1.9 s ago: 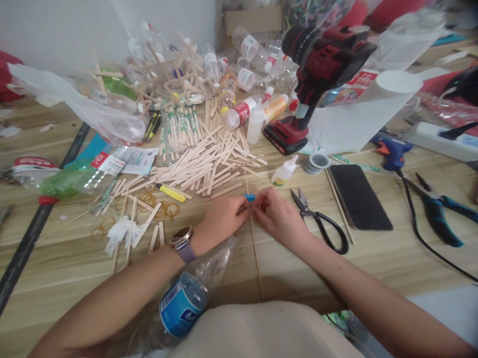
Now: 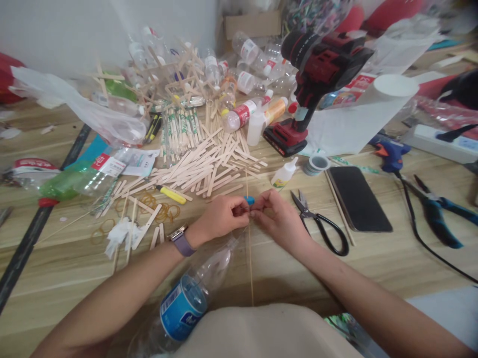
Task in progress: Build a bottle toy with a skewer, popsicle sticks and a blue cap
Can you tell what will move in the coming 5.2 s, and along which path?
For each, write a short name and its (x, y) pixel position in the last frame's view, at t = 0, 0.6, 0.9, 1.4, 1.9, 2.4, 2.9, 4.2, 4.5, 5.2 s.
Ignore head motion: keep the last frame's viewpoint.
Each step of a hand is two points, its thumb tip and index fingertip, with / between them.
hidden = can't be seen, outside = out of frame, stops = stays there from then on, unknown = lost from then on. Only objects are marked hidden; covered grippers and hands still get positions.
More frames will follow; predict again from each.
left hand: (248, 217)/(245, 220) (246, 216)/(243, 219) (247, 214)/(245, 219) (248, 214)/(246, 219) (243, 209)/(246, 213) (240, 209)/(241, 216) (239, 205)/(239, 218) unknown
right hand: (254, 211)/(259, 209) (252, 210)/(255, 210) (253, 210)/(257, 209) (253, 211)/(255, 211) (255, 210)/(255, 207) (256, 209)/(253, 204) (253, 208)/(251, 207) (249, 210)/(241, 205) (250, 211)/(245, 206) (249, 213)/(246, 207)

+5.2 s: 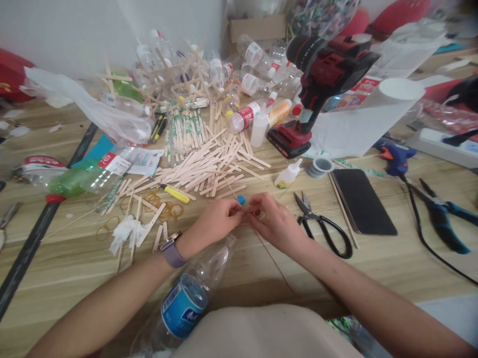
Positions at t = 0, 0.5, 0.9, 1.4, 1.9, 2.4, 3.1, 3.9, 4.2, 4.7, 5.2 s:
wooden skewer with blue cap and popsicle sticks: (258, 236) (258, 237) (257, 236) (258, 237) (258, 238) (256, 237) (255, 241) stops
left hand: (244, 212)/(244, 219) (242, 214)/(245, 215) (241, 214)/(245, 216) (242, 213)/(245, 215) (241, 213)/(244, 217) (246, 215)/(243, 218) (244, 220)/(243, 224) (237, 221)/(238, 223) (238, 217)/(238, 221) stops
right hand: (253, 213)/(249, 207) (251, 213)/(252, 213) (253, 212)/(254, 212) (254, 213)/(254, 211) (253, 212)/(256, 211) (251, 213)/(254, 212) (250, 216)/(256, 213) (248, 217)/(251, 214) (248, 216)/(254, 214) (246, 214)/(254, 212) (250, 216)/(243, 216)

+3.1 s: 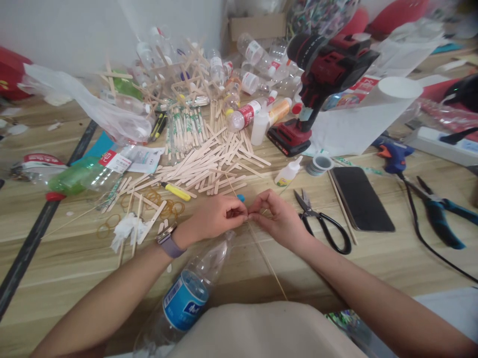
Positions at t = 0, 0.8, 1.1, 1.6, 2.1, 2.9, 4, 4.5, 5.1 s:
wooden skewer with blue cap and popsicle sticks: (256, 238) (254, 239) (255, 237) (253, 240) (254, 239) (266, 236) (280, 249) (275, 243) (274, 242)
left hand: (245, 217)/(244, 221) (238, 218)/(239, 220) (238, 214)/(238, 218) (238, 212)/(237, 213) (238, 212)/(237, 214) (236, 216)/(234, 220) (251, 208)/(254, 215) (252, 208)/(248, 214) (251, 210)/(248, 215)
right hand: (250, 213)/(256, 210) (249, 214)/(252, 211) (249, 213)/(254, 211) (247, 212)/(255, 209) (251, 213)/(243, 213) (258, 209)/(260, 210) (258, 207)/(264, 209) (256, 204)/(259, 205) (255, 204)/(259, 206)

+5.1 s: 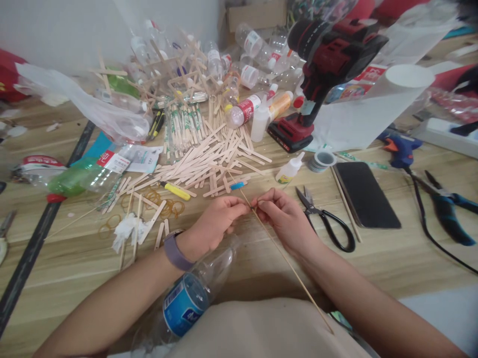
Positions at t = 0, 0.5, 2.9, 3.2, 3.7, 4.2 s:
wooden skewer with blue cap and popsicle sticks: (276, 242) (269, 232) (263, 220) (271, 234) (264, 231) (259, 228)
thin string: (252, 207) (252, 205) (265, 205) (259, 207) (258, 205) (255, 205)
glue bottle with yellow-green label: (289, 170) (289, 170) (289, 170) (289, 170) (287, 184) (296, 179)
right hand: (256, 203)/(259, 205) (250, 205)/(254, 213) (286, 251)/(275, 249) (284, 183)/(295, 167) (284, 192)/(284, 182) (298, 182)/(297, 169)

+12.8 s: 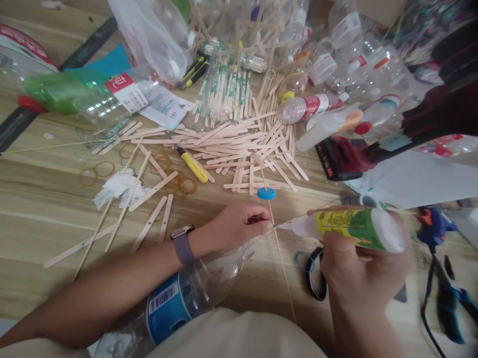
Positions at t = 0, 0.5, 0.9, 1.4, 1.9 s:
thin string: (285, 223) (285, 222) (293, 219) stops
glue bottle with yellow-green label: (353, 231) (368, 238) (360, 263) (348, 268) (341, 266)

